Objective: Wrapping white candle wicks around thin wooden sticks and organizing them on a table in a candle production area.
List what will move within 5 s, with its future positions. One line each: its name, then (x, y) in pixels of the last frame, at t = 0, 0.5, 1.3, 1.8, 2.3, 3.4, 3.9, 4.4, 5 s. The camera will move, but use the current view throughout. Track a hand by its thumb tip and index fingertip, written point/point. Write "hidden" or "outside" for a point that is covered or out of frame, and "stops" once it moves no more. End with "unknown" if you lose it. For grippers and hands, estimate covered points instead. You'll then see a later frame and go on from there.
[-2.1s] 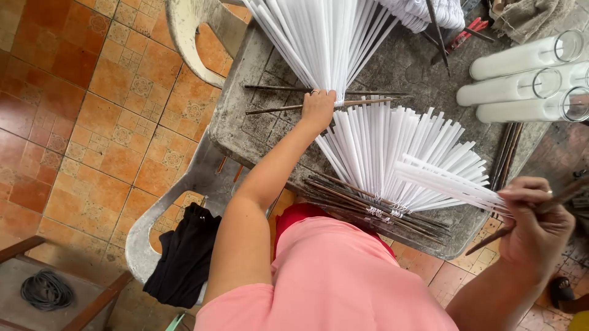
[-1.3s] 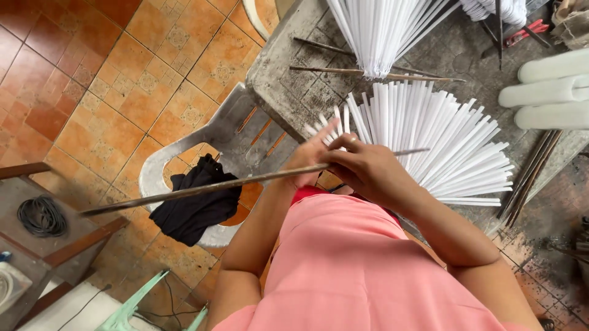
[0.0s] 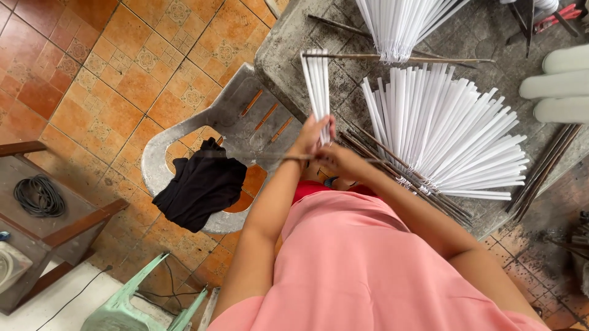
wooden stick with white candles: (318, 152) (332, 104) (338, 98) stops
wooden stick with white candles: hidden hidden hidden hidden hidden hidden hidden (432, 174) (445, 182)
large fan of white candles on stick: (396, 26) (396, 26) (396, 26) outside outside outside outside (450, 36) (450, 36)
bundle of white wick strings: (532, 5) (532, 5) (532, 5) (532, 5) outside outside outside hidden hidden
left hand: (328, 114)/(332, 118) (312, 122)/(307, 115) (344, 88)/(342, 86) (369, 18)/(358, 31) (363, 11)/(359, 26) (364, 12)/(354, 33) (361, 30)/(359, 37) (431, 107)/(430, 104) (425, 172)/(422, 165)
right hand: (318, 165)/(316, 159) (334, 115)/(334, 109) (423, 110)/(429, 98) (414, 60)/(416, 55) outside outside (464, 20)/(473, 2) (468, 170)/(475, 168) (454, 198)/(460, 196)

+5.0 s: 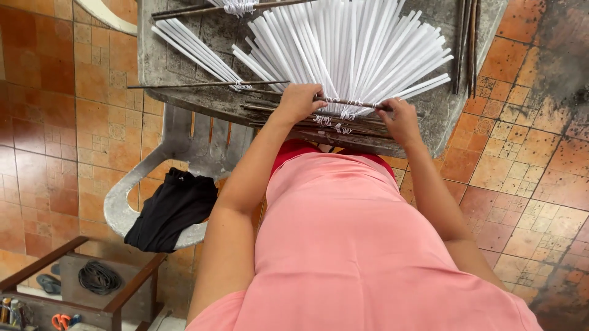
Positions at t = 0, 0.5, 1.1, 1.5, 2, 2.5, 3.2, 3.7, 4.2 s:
wooden stick with white candles: (352, 103) outside (391, 17) (365, 33) (360, 56) (346, 73) (335, 71) (340, 60) (353, 82)
wooden stick with white candles: hidden hidden hidden hidden hidden (347, 112) (344, 115) (379, 80) outside
left hand: (325, 104)/(319, 99) outside (390, 90)/(374, 93) (343, 80)/(360, 70) (284, 78)/(281, 83) (340, 83)/(322, 81) (326, 80)/(308, 84) (328, 77)/(310, 77) (318, 89)/(312, 82)
right hand: (376, 114)/(381, 108) (445, 4)/outside (397, 35)/(410, 20) (369, 47)/(391, 23) (363, 58)/(368, 58) (358, 116)/(370, 109) (352, 124)/(362, 117) (394, 85)/(395, 81) outside/(530, 15)

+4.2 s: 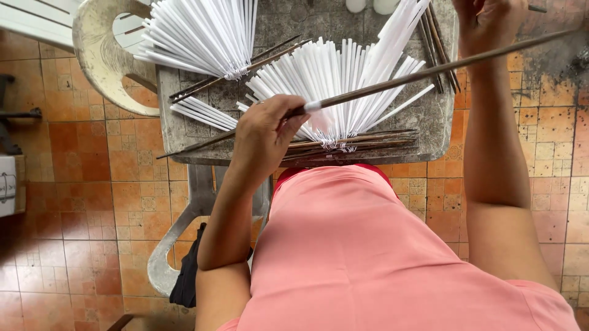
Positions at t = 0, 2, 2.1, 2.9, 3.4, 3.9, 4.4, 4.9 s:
wooden stick with white candles: (331, 102) (283, 78) (283, 78) (277, 72) (300, 71) (268, 74) (265, 78) (273, 78)
wooden stick with white candles: (419, 7) (398, 20) (398, 28) (367, 48) (360, 40) (370, 46) (362, 53) (363, 55)
left hand: (306, 115)/(301, 111) (264, 86)/(249, 93) (266, 86)/(250, 93) (263, 77)/(246, 74) (286, 79)/(277, 80) (246, 78)/(228, 82) (248, 83)/(227, 85) (255, 86)/(239, 81)
right hand: outside/(466, 18) (485, 6)/(483, 21) (477, 16)/(490, 34) (433, 38)/(437, 36) (427, 39)/(418, 30) (442, 41)/(435, 29) (429, 44)/(423, 35) (433, 47)/(426, 37)

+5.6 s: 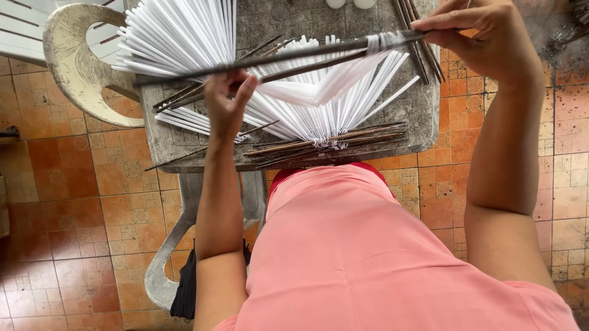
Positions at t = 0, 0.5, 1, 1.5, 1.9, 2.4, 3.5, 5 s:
wooden stick with white candles: (281, 75) (351, 69) (370, 56) (357, 41) (348, 35) (334, 43) (287, 86) (279, 84)
wooden stick with white candles: (341, 48) (316, 63) (481, 66) (415, 11) (416, 10) hidden hidden hidden
wooden stick with white candles: hidden hidden hidden hidden hidden (349, 128) (333, 94) (404, 14)
left hand: (260, 79)/(252, 81) (331, 102)/(330, 94) (350, 92)/(349, 83) (341, 89)/(335, 85) (335, 88)/(327, 86) (326, 94)/(319, 91) (262, 106)/(261, 88) (261, 93)/(254, 99)
right hand: (423, 33)/(416, 23) (415, 72)/(414, 62) (485, 93)/(494, 91) (426, 48)/(431, 36) (415, 45)/(419, 30) (357, 123)/(361, 117) (368, 67)/(371, 80) (459, 10)/(472, 7)

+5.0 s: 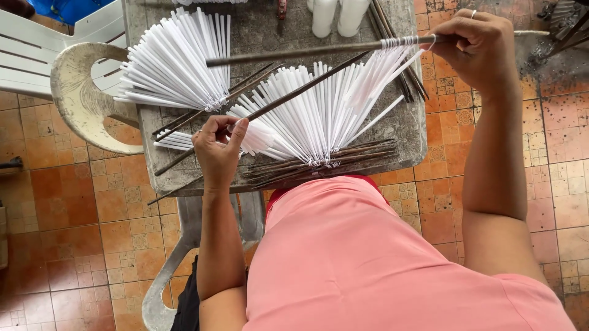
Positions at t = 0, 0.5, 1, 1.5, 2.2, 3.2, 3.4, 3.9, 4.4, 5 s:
wooden stick with white candles: (187, 161) (187, 161) (187, 161) (187, 161) (187, 161) (187, 161) (187, 161) (187, 161) (120, 210) (25, 141)
wooden stick with white candles: (262, 112) (270, 113) (290, 107) (352, 99) (354, 88) (286, 68) (269, 77) (223, 91) (175, 121) (148, 143)
wooden stick with white candles: (373, 46) (362, 72) (352, 66) (309, 105) (441, 32) (394, 38) (395, 40) hidden hidden hidden
left hand: (245, 121)/(240, 126) (258, 117)/(248, 119) (273, 117)/(267, 116) (337, 140)/(331, 136) (338, 126)/(332, 124) (287, 107)/(281, 108) (273, 109)/(268, 109) (229, 122)/(223, 123) (176, 142)/(164, 135) (148, 167)/(128, 157)
right hand: (419, 41)/(430, 38) (409, 60)/(409, 54) (401, 64)/(400, 54) (396, 90)/(395, 84) (442, 88)/(444, 84) (389, 62)/(403, 42) (392, 65)/(406, 40) (362, 53)/(369, 46) (240, 102)/(236, 97) (223, 65)/(223, 56)

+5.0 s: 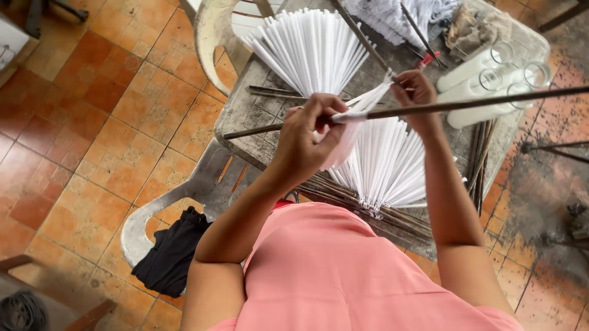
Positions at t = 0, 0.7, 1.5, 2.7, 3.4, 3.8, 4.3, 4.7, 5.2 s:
wooden stick with white candles: (379, 66) (461, 105) (410, 125) (405, 110) (401, 156) (466, 157) (473, 158) (451, 122) (419, 138)
wooden stick with white candles: (368, 116) (356, 131) (360, 127) (353, 130) (375, 113) (343, 76) (338, 18) (317, 90) (321, 92)
left hand: (342, 130)/(344, 114) (340, 131)/(334, 129) (345, 127)/(340, 123) (331, 130)/(324, 130) (354, 135)/(353, 124) (341, 78)/(345, 66) (336, 23)/(336, 16) (313, 99)/(312, 90) (328, 110)/(328, 98)
right hand: (392, 86)/(398, 80) (513, 141)/(516, 134) (494, 151)/(489, 139) (477, 148)/(472, 137) (431, 183)/(433, 177) (442, 211)/(445, 206) (418, 181)/(417, 177) (407, 181)/(409, 178) (416, 198)/(418, 195)

